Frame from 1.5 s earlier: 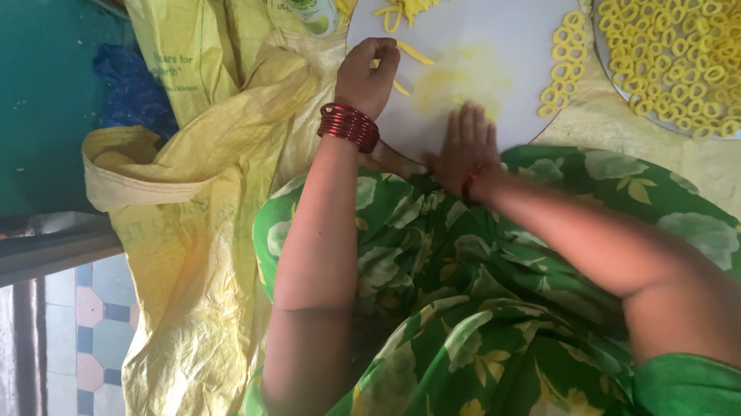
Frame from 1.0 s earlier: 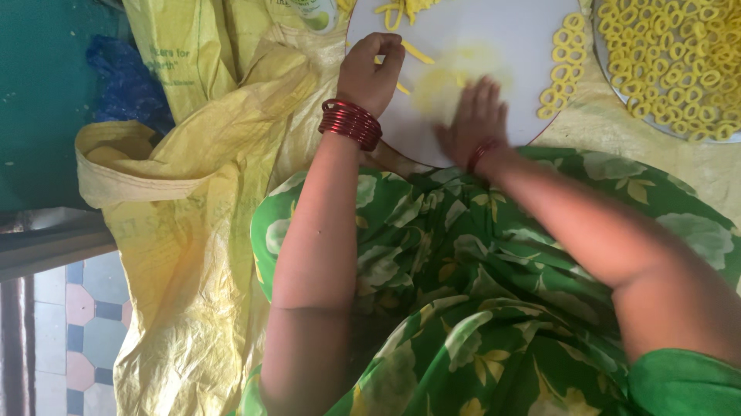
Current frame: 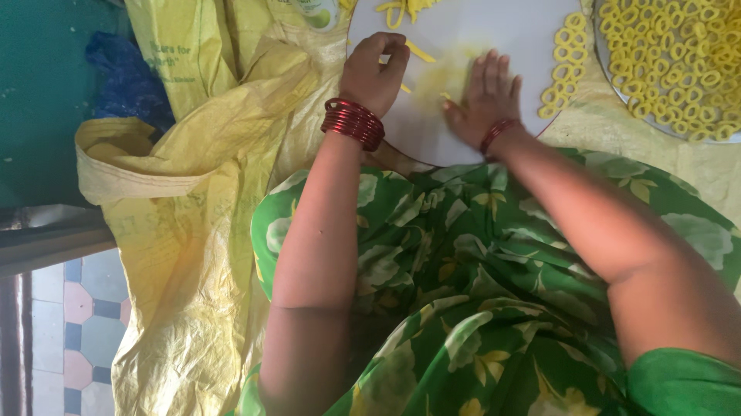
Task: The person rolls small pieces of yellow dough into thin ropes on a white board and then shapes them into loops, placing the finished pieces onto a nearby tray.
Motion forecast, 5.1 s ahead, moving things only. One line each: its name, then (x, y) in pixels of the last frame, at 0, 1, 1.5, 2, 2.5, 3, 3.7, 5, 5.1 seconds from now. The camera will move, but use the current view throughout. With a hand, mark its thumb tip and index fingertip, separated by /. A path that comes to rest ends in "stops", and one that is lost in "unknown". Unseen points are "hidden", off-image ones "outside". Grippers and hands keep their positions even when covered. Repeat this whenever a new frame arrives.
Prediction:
yellow dough rope: (449, 99) (478, 79) (492, 69) (472, 58) (502, 62) (491, 62) (478, 88) (463, 107) (459, 106)
right hand: (444, 105)/(478, 58) (421, 148)/(432, 97) (475, 87)/(508, 38) (452, 97)/(481, 52) (496, 66)/(530, 29) (466, 88)/(505, 49) (439, 132)/(470, 90) (419, 173)/(433, 126) (420, 162)/(438, 117)

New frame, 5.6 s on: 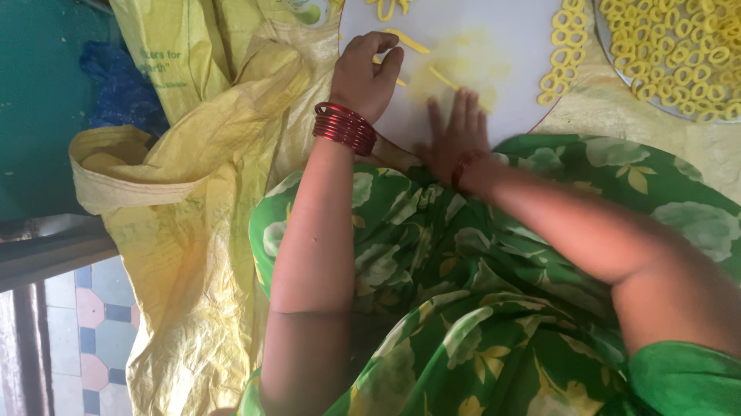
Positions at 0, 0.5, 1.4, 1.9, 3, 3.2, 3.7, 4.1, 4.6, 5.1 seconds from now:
yellow dough rope: (456, 89) (451, 63) (445, 74) (464, 82) (464, 82) (460, 82) (451, 89) (439, 101) (445, 82) (438, 75)
left hand: (397, 51)/(393, 42) (398, 52)/(394, 41) (399, 52)/(395, 40) (400, 53)/(396, 42) (405, 59)/(399, 46) (411, 66)/(406, 53) (415, 87)/(414, 69) (425, 91)/(427, 77) (431, 98)/(428, 78) (423, 84)/(422, 67)
right hand: (417, 145)/(436, 98) (435, 101)/(459, 50) (421, 125)/(436, 74) (495, 44)/(501, 9) (494, 75)/(501, 73) (467, 90)/(476, 83) (453, 79)/(451, 81) (443, 88)/(436, 92) (456, 71)/(453, 62) (462, 62)/(463, 55)

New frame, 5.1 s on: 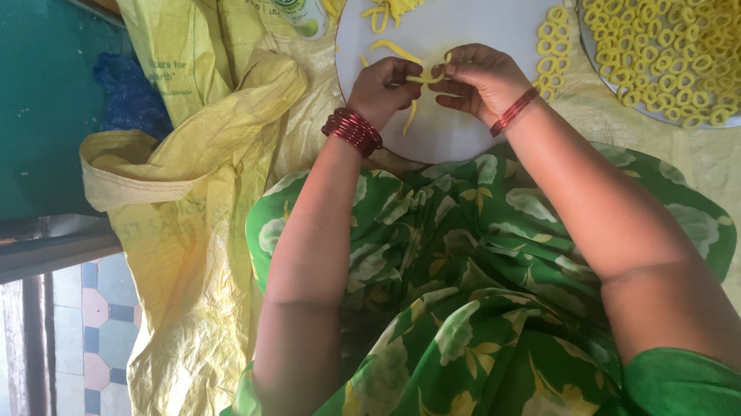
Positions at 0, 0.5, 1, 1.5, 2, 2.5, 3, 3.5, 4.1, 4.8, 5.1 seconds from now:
yellow dough rope: (431, 80) (430, 81) (433, 86) (430, 87) (433, 85) (431, 80) (432, 85) (434, 84) (432, 82) (434, 82) (446, 75)
left hand: (417, 88)/(417, 73) (422, 83)/(421, 61) (428, 91)/(430, 71) (427, 91)/(425, 71) (428, 88)/(427, 75) (420, 75)/(427, 79) (421, 74)/(425, 86) (423, 71)/(423, 88) (421, 68)/(426, 80) (416, 68)/(426, 75) (405, 61)/(412, 55)
right hand: (453, 67)/(454, 60) (441, 82)/(434, 76) (446, 88)/(436, 74) (449, 91)/(436, 56) (444, 89)/(442, 51) (444, 80)/(444, 43) (444, 77)/(443, 45) (443, 79)/(442, 45) (447, 71)/(445, 46) (444, 81)/(444, 49) (465, 73)/(465, 47)

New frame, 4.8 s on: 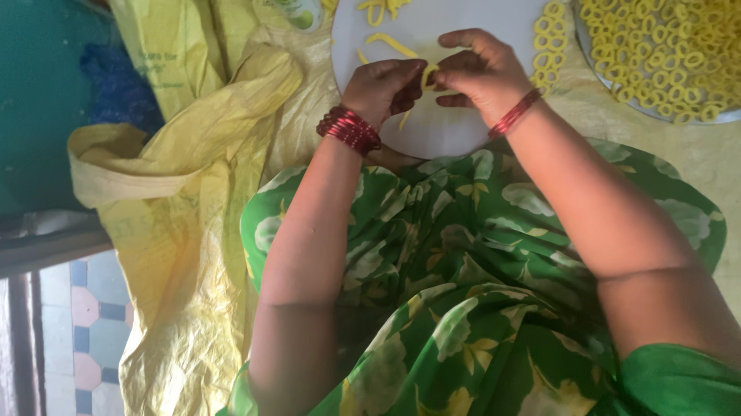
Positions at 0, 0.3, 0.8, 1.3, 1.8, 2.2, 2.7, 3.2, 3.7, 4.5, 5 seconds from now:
yellow dough rope: (430, 76) (441, 69) outside hidden hidden hidden hidden hidden hidden hidden hidden
short yellow dough strip: (404, 118) (404, 118) (404, 118) (404, 118) (404, 118) (403, 110) (440, 68) (432, 70) (434, 73) stops
left hand: (411, 62)/(421, 69) (400, 54)/(407, 49) (396, 35)/(401, 31) (389, 36)/(395, 27) (379, 29)/(383, 18) (387, 39)/(396, 36) (421, 86)/(423, 62) (409, 64)/(417, 50) (419, 78)/(426, 64) (418, 73)/(426, 68) (419, 79)/(419, 74)
right hand: (440, 75)/(440, 42) (461, 67)/(460, 40) outside outside (427, 109)/(418, 106) (406, 114)/(405, 106) (455, 62)/(459, 57) (451, 66)/(456, 62) (445, 76)/(447, 66) (448, 75)/(445, 48) (447, 77)/(451, 44)

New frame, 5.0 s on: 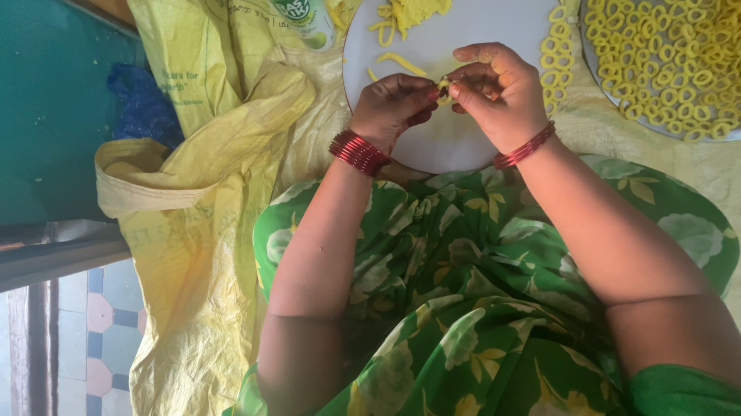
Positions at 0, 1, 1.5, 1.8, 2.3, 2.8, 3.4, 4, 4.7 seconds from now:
short yellow dough strip: (443, 90) (443, 92) (478, 73) hidden hidden hidden hidden hidden hidden
yellow dough rope: (372, 75) (372, 75) (372, 75) (372, 75) (372, 75) (372, 75) (425, 110) (426, 124) (423, 108)
left hand: (428, 92)/(428, 86) (426, 87)/(431, 80) (419, 65)/(431, 67) (423, 56)/(431, 54) (414, 46)/(423, 45) (352, 23)/(357, 21) (347, 22)/(354, 23) (350, 32)/(355, 28) (352, 36)/(357, 31)
right hand: (454, 90)/(458, 58) (456, 82)/(457, 59) (487, 70)/(490, 45) (561, 9)/(578, 10) (556, 19)/(575, 14) (447, 73)/(452, 69) (478, 104)/(489, 109) (441, 177)/(465, 128) (429, 152)/(462, 108)

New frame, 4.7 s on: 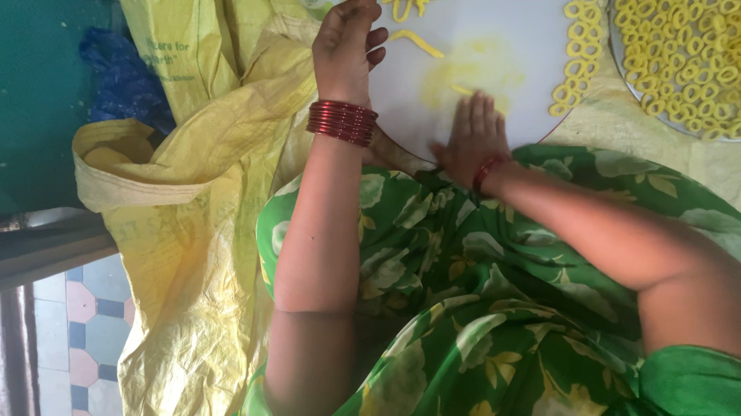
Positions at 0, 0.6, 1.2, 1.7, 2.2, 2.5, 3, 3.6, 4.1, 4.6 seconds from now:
yellow dough rope: (471, 94) (481, 105) (461, 108) (466, 115) (470, 122) (473, 126) (493, 107) (481, 82) (469, 55) hidden
left hand: (366, 10)/(370, 5) (368, 10)/(372, 5) (379, 16)/(379, 11) (379, 17)/(382, 12) (379, 17)/(383, 13) (378, 17)/(382, 11) (462, 98)/(471, 68) (444, 137)/(438, 111) (421, 121)/(406, 94) (453, 123)/(450, 97)
right hand: (433, 142)/(468, 97) (422, 138)/(451, 92) (408, 146)/(432, 97) (427, 120)/(449, 67) (457, 90)/(487, 38) (411, 148)/(427, 97) (426, 120)/(436, 76) (440, 100)/(458, 49) (457, 83)/(483, 35) (414, 140)/(420, 96)

